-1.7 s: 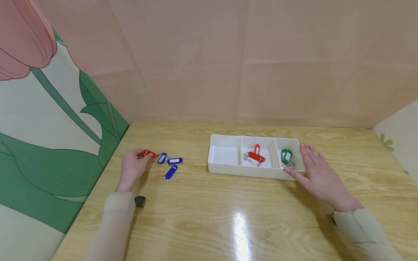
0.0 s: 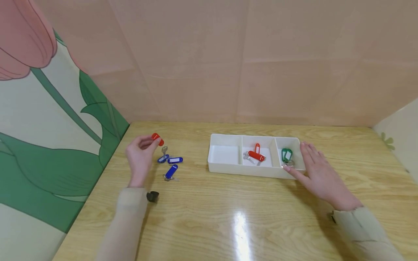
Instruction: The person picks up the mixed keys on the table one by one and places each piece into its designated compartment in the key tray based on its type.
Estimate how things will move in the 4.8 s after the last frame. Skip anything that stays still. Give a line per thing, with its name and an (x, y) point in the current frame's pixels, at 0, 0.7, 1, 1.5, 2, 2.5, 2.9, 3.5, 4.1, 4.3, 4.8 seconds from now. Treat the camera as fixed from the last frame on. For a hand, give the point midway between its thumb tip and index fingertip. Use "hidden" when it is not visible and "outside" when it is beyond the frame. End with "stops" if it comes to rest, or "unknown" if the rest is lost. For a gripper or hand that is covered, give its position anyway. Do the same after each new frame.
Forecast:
key with red tag: (159, 141) (164, 138) (167, 137) (171, 136) (178, 137) (186, 138) (190, 138) (196, 138) (202, 141) (207, 143) (220, 146)
left hand: (164, 137) (169, 135) (171, 134) (177, 135) (183, 135) (191, 136) (196, 136) (201, 136) (208, 139) (212, 141) (225, 144)

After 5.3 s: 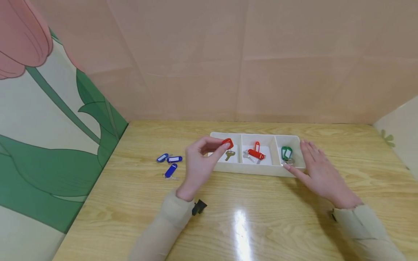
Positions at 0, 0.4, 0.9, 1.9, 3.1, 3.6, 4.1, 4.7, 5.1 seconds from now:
key with red tag: (229, 146) (234, 144) (242, 140) (252, 144) (249, 158) stops
left hand: (234, 144) (240, 142) (249, 139) (260, 142) (258, 140) (251, 142) (248, 141) (242, 140) (236, 140)

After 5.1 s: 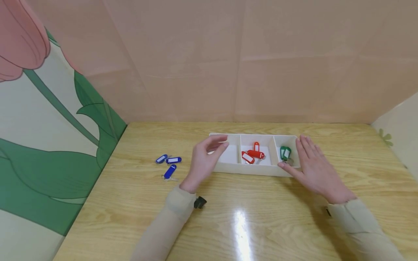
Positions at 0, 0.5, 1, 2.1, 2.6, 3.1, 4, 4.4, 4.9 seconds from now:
left hand: (235, 140) (228, 141) (221, 144) (210, 146) (204, 147) (198, 147) (187, 148) (182, 147) (175, 143)

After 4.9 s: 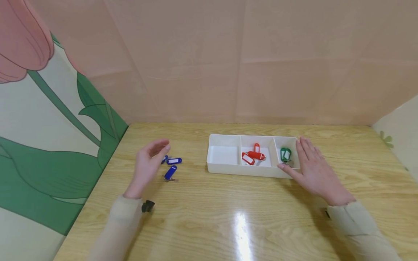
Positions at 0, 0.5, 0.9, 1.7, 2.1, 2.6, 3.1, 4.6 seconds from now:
left hand: (176, 143) (172, 141) (170, 141) (172, 152) (172, 159) (173, 162) (173, 161) (174, 151)

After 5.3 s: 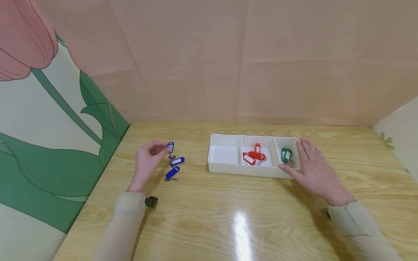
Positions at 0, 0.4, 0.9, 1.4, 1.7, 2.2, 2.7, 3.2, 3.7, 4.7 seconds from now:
key with blue tag: (170, 149) (174, 148) (179, 147) (184, 146) (187, 145) (191, 144) (199, 142) (207, 141) (215, 143) (221, 136)
left hand: (176, 147) (180, 146) (184, 145) (190, 144) (193, 143) (197, 141) (205, 138) (213, 137) (222, 139) (228, 131)

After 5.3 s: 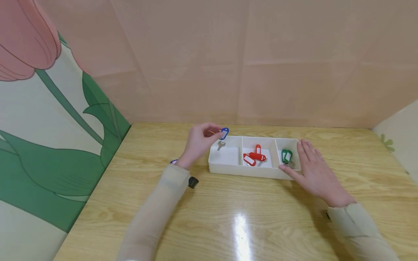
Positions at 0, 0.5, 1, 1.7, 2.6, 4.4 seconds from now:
key with blue tag: (223, 136) (225, 143) (225, 153) stops
left hand: (231, 131) (233, 138) (229, 135) (215, 135) (204, 136) (187, 144)

